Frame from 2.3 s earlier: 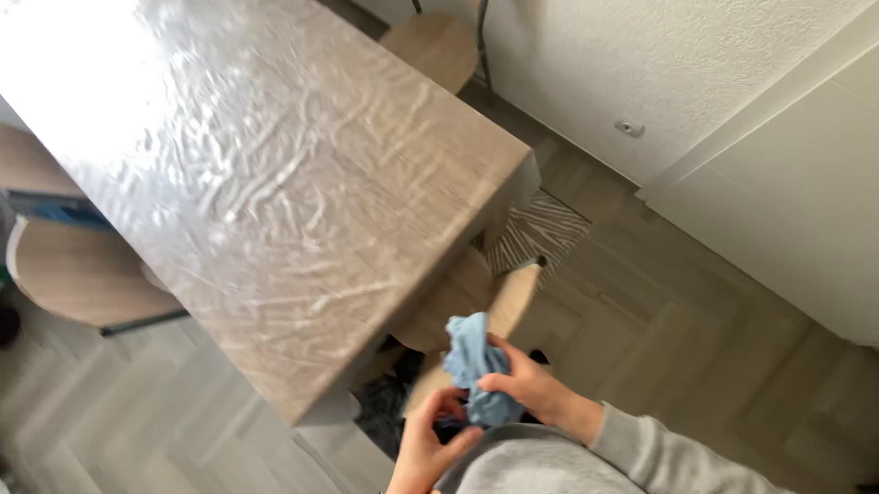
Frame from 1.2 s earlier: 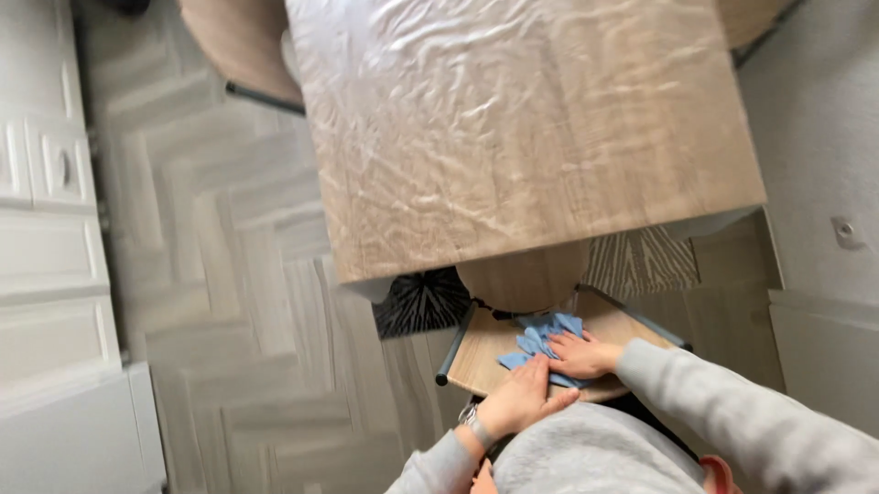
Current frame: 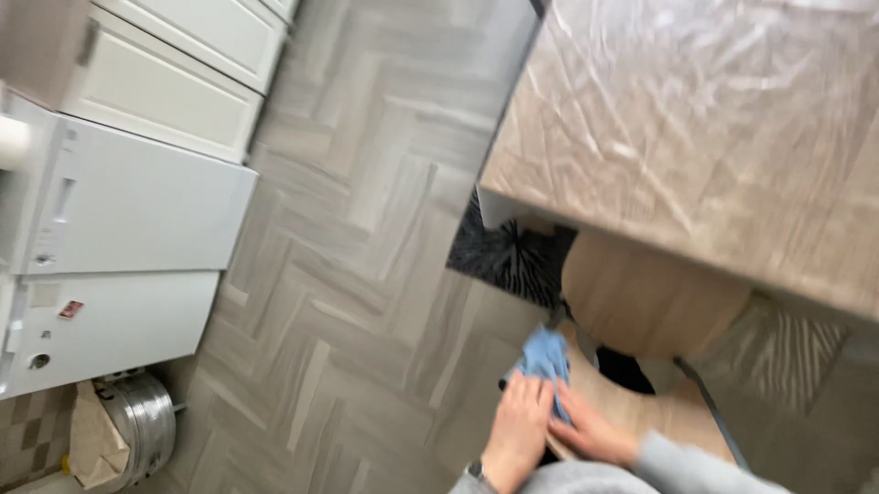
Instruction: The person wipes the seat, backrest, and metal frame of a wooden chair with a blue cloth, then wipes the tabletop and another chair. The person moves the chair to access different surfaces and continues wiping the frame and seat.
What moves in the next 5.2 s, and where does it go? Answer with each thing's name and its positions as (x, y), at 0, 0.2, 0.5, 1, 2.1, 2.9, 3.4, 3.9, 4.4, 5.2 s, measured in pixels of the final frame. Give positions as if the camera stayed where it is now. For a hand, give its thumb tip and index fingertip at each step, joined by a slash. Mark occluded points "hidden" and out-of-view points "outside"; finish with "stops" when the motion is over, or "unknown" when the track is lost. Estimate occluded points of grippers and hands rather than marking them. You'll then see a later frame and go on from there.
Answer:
blue cloth: (545, 362) (537, 354) (557, 335) (552, 381) (603, 347) (679, 361) (752, 386) (790, 399) (624, 336) (653, 364)
left hand: (546, 405)/(549, 388) (535, 393)/(531, 374) (561, 363)/(543, 341) (540, 406)/(527, 372) (679, 402)/(644, 371) (840, 453)/(759, 416) (833, 470)/(781, 422) (739, 448)/(726, 421) (578, 385)/(599, 356) (606, 400)/(630, 383)
right hand: (548, 424)/(548, 383) (531, 385)/(525, 347) (537, 346)/(547, 321) (534, 420)/(537, 386) (636, 415)/(637, 387) (677, 362)/(696, 361) (748, 396)/(752, 413) (735, 464)/(747, 421) (571, 359)/(564, 339) (647, 411)/(640, 392)

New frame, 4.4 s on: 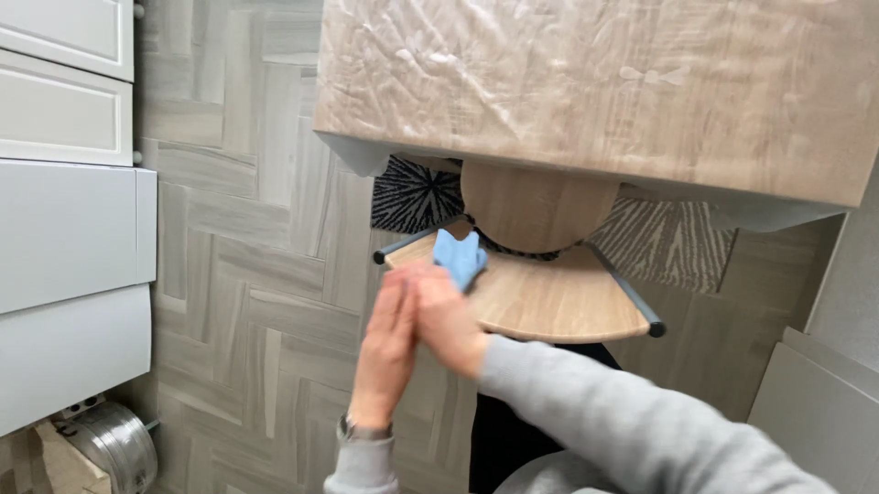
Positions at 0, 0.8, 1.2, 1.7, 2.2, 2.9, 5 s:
blue cloth: (457, 261) (481, 283) (431, 282) (366, 303) (396, 297) (517, 303) (519, 268)
left hand: (411, 321)/(414, 287) (435, 330)/(455, 307) (387, 326)/(393, 306) (355, 340)/(341, 335) (423, 324)/(415, 319) (531, 355)/(518, 349) (561, 327)/(554, 283)
right hand: (406, 296)/(395, 277) (480, 330)/(475, 313) (433, 323)/(434, 310) (369, 340)/(351, 333) (409, 320)/(406, 304) (559, 295)/(535, 298) (567, 313)/(564, 303)

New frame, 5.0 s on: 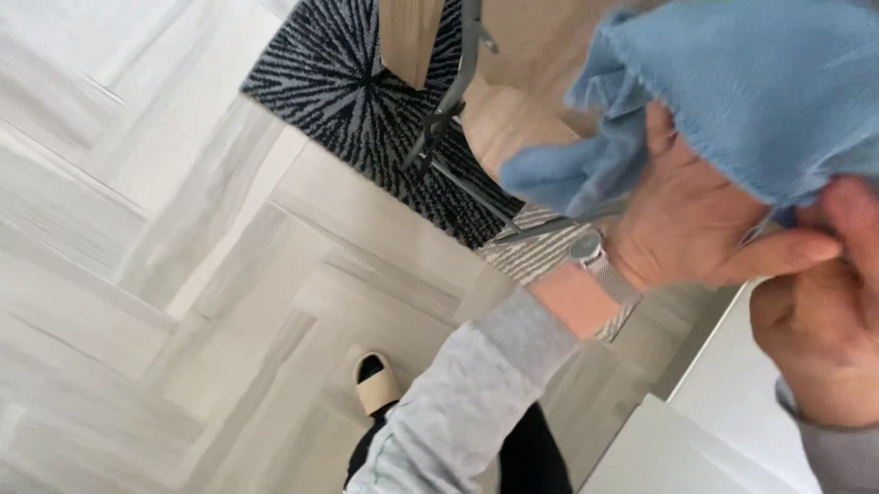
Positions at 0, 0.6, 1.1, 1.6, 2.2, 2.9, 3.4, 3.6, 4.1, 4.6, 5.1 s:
blue cloth: (714, 103) (683, 168) (685, 176) (829, 163) (574, 185) (507, 126) (500, 147) (497, 138) (499, 131) (532, 91) (497, 139)
black strap: hidden hidden hidden hidden (468, 216) (468, 216) (455, 186) (452, 177) (425, 174) (414, 123) (403, 108)
left hand: (808, 254)/(793, 157) (699, 253)/(693, 206) (666, 239)/(679, 187) (788, 215)/(852, 182) (573, 219)/(583, 203) (480, 148)/(477, 118) (463, 170)/(452, 142) (465, 148)/(438, 128) (434, 129)/(433, 128) (405, 132)/(376, 90) (415, 136)/(385, 94)
right hand: (790, 236)/(809, 205) (705, 227)/(716, 223) (673, 230)/(675, 221) (790, 246)/(796, 208) (566, 222)/(579, 210) (488, 149)/(480, 126) (461, 151)/(459, 135) (458, 148)/(459, 136) (570, 91)/(576, 85) (485, 86)/(488, 66) (457, 138)/(460, 127)

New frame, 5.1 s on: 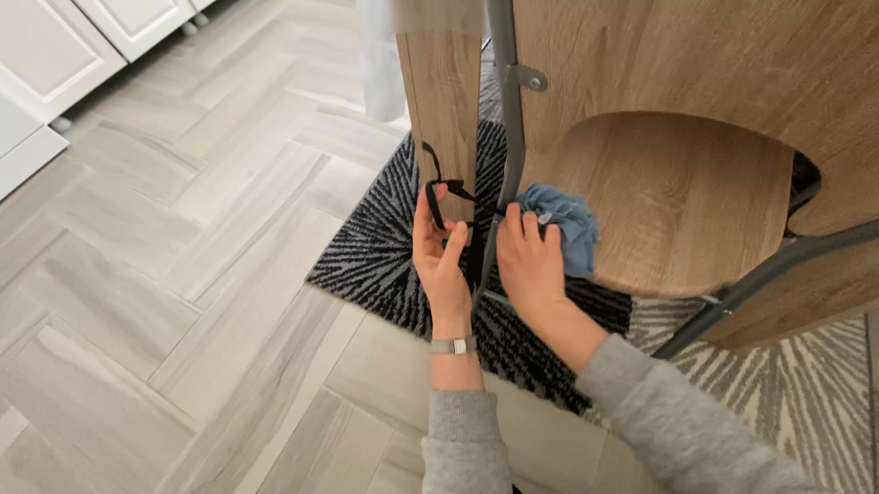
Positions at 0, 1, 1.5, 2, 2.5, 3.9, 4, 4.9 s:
blue cloth: (560, 226) (552, 203) (544, 158) (580, 207) (695, 263) (799, 320) (791, 347) (753, 253)
black strap: (446, 199) (461, 193) (474, 183) (510, 213) (531, 229) stops
left hand: (464, 222)/(425, 189) (476, 224)/(452, 188) (475, 228)/(457, 200) (605, 268)/(609, 232) (705, 319)/(705, 257) (746, 337)/(750, 290) (776, 354)/(767, 303) (734, 276)/(712, 208)
right hand: (513, 238)/(514, 224) (511, 237)/(488, 219) (501, 179)/(486, 162) (571, 284)/(568, 267) (706, 321)/(713, 285) (789, 331)/(795, 292) (779, 349)/(780, 313) (801, 214)/(767, 193)

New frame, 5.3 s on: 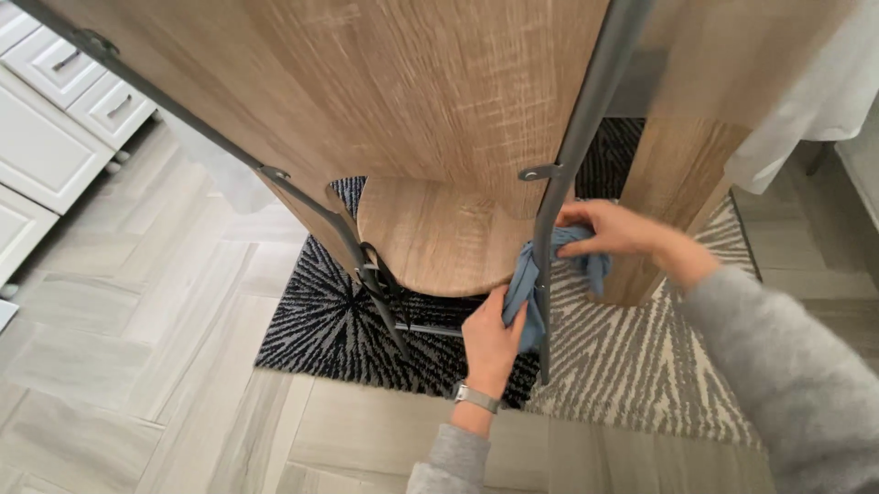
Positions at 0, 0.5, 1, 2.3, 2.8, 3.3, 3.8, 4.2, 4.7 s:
blue cloth: (547, 272) (564, 293) (553, 295) (562, 296) (567, 361) (545, 355) (437, 331) (520, 351) (468, 337)
left hand: (528, 303)/(510, 288) (532, 304)/(526, 298) (528, 313)/(522, 306) (473, 310)/(485, 292) (545, 368)/(548, 356) (523, 354)/(527, 330) (421, 344)/(407, 321) (507, 359)/(499, 340) (453, 355)/(447, 340)
right hand: (561, 258)/(542, 231) (573, 286)/(579, 268) (564, 285)/(573, 269) (544, 308)/(557, 300) (538, 380)/(550, 361) (515, 368)/(527, 347) (417, 328)/(427, 307) (495, 355)/(496, 332) (474, 354)/(466, 339)

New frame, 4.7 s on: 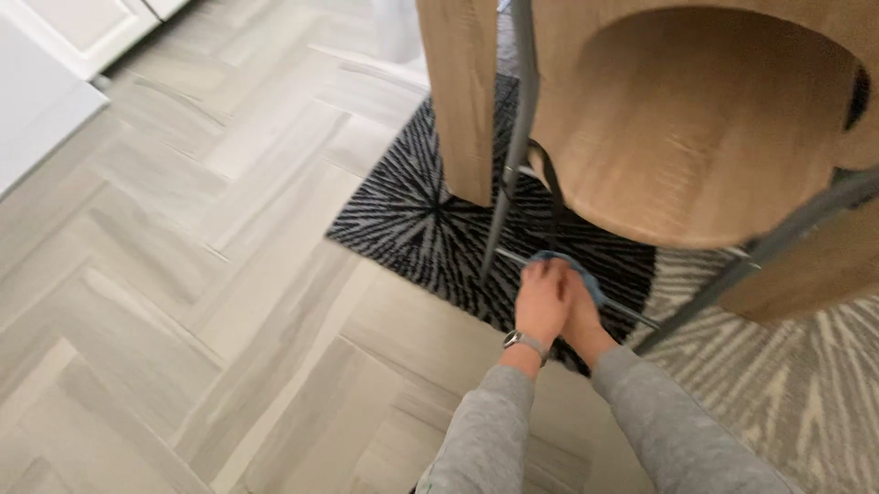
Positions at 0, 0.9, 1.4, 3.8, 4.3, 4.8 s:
blue cloth: (573, 276) (496, 270) (669, 212) outside hidden outside
wooden chair with metal frame: (694, 103) (694, 103) (694, 103) (550, 34) (109, 282) hidden
left hand: (570, 288)/(565, 270) (483, 288)/(471, 272) (558, 236)/(560, 270) (589, 22)/(568, 82) unknown
right hand: (558, 295)/(555, 277) (456, 305)/(462, 290) (608, 250)/(624, 212) outside unknown

